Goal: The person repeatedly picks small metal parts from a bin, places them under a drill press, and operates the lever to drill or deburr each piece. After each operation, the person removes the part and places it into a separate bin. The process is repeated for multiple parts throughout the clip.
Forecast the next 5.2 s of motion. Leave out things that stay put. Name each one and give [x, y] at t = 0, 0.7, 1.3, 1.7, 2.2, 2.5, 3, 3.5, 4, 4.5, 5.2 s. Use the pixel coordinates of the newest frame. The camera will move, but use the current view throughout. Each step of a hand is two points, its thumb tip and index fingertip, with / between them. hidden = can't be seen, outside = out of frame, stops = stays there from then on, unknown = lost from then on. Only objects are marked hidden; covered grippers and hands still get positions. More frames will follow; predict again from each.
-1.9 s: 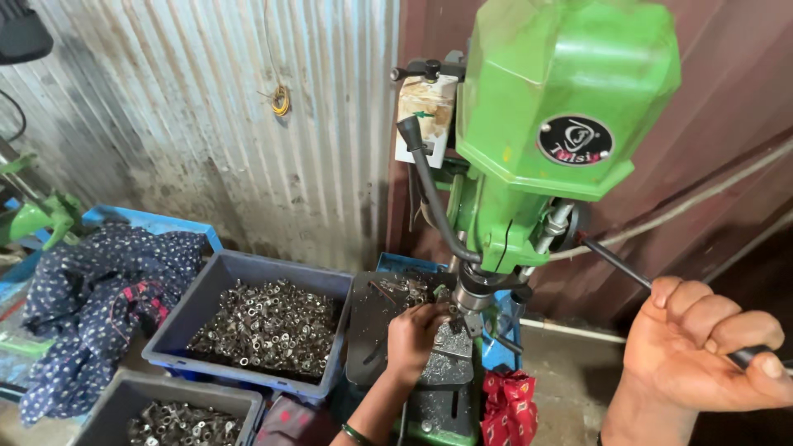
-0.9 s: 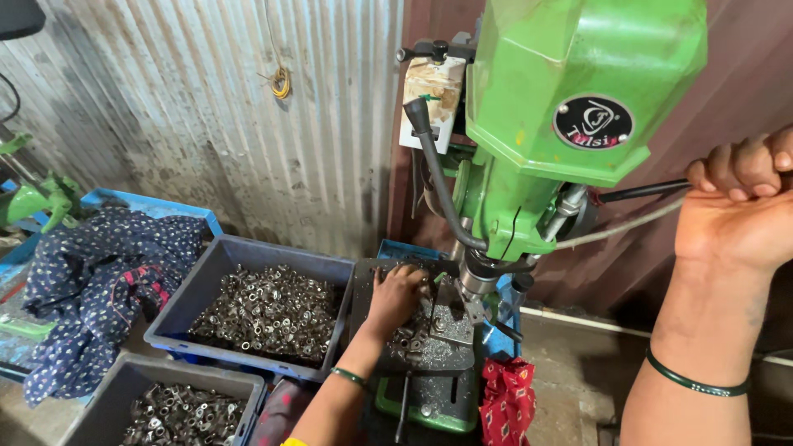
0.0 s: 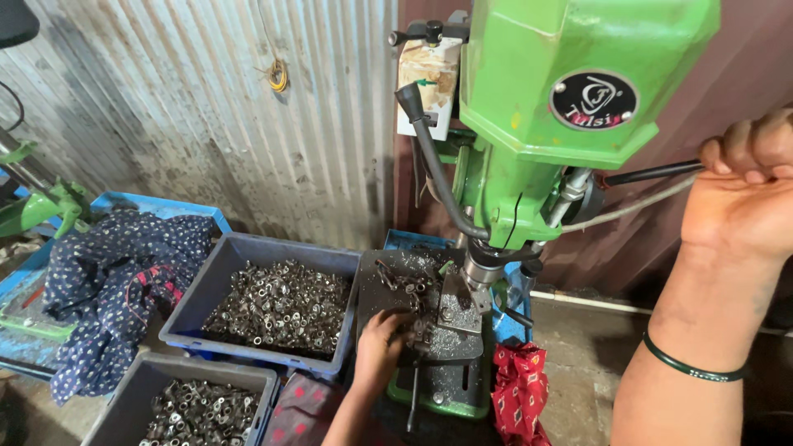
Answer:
black drill press feed lever: [700, 165] [701, 229] [688, 257] [708, 140] [702, 141] [698, 200] [699, 179] [675, 266] [703, 121] [691, 223] [699, 140]
small metal ring part: [409, 332] [459, 290] [451, 286] [446, 284] [457, 289] [455, 290] [456, 291] [459, 289] [459, 290] [460, 289] hidden
left hand: [413, 335]/[414, 315] [463, 296]/[447, 267] [416, 283]/[401, 266] [441, 278]/[440, 288] [446, 297]/[444, 287] [447, 295]/[447, 283] [450, 298]/[451, 285] [451, 296]/[450, 283] [453, 296]/[452, 284] [454, 295]/[452, 284] [386, 285]/[391, 268]
right hand: outside/[786, 185] outside/[766, 263] outside/[750, 296] outside/[774, 139] outside/[773, 141] outside/[762, 225] outside/[758, 214] outside/[714, 328] outside/[773, 118] outside/[752, 264] outside/[772, 135]

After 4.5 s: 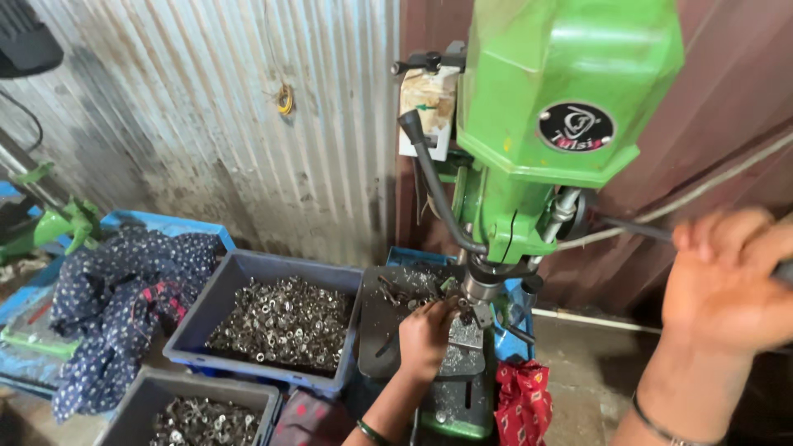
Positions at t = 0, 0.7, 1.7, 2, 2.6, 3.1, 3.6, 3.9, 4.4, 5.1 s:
black drill press feed lever: [684, 240] [688, 161] [687, 161] [689, 163] [668, 283] [668, 282] [687, 188] [682, 206] [664, 276] [680, 158]
small metal ring part: hidden [394, 298] [451, 307] [455, 310] [456, 311] [455, 303] [448, 312] [456, 305] [454, 305] hidden
left hand: [456, 312]/[454, 302] [389, 303]/[393, 286] [444, 316]/[442, 306] [450, 317]/[447, 307] [448, 313]/[447, 301] [447, 306]/[445, 303] [441, 314]/[439, 304] [451, 313]/[445, 300] [455, 310]/[443, 294] [394, 302]/[392, 286]
right hand: [785, 247]/[745, 280] [789, 115]/[756, 156] outside/[756, 158] outside/[758, 159] [788, 352]/[706, 344] outside/[713, 330] outside/[744, 208] outside/[744, 242] [764, 339]/[707, 328] [782, 117]/[745, 152]

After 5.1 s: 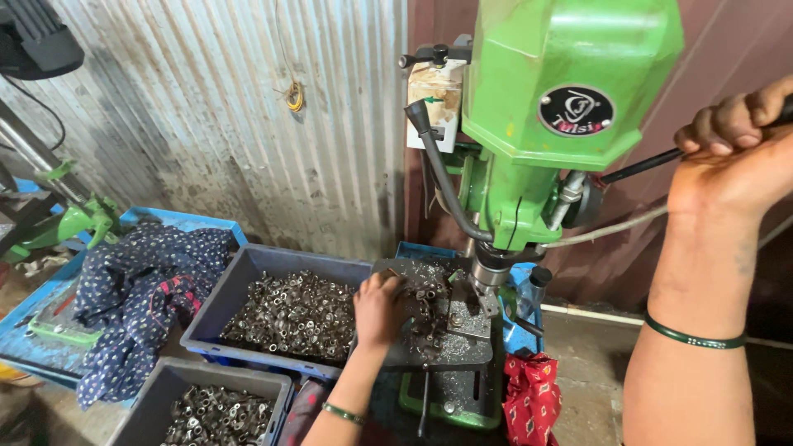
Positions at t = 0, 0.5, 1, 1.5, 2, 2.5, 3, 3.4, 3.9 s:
black drill press feed lever: [691, 149] [690, 146] [696, 165] [696, 163] [697, 163] [697, 167] [671, 273] [696, 152] [698, 156]
left hand: [403, 295]/[401, 279] [419, 287]/[425, 281] [411, 291]/[412, 278] [422, 275]/[425, 271] [451, 305]/[449, 296] [455, 305]/[453, 297] [456, 307]/[452, 299] [458, 293]/[452, 301] [454, 308]/[453, 299]
right hand: outside/[758, 141] outside/[747, 145] outside/[754, 172] outside/[752, 173] outside/[761, 173] outside/[761, 189] [786, 339]/[717, 330] outside/[764, 169] outside/[763, 169]

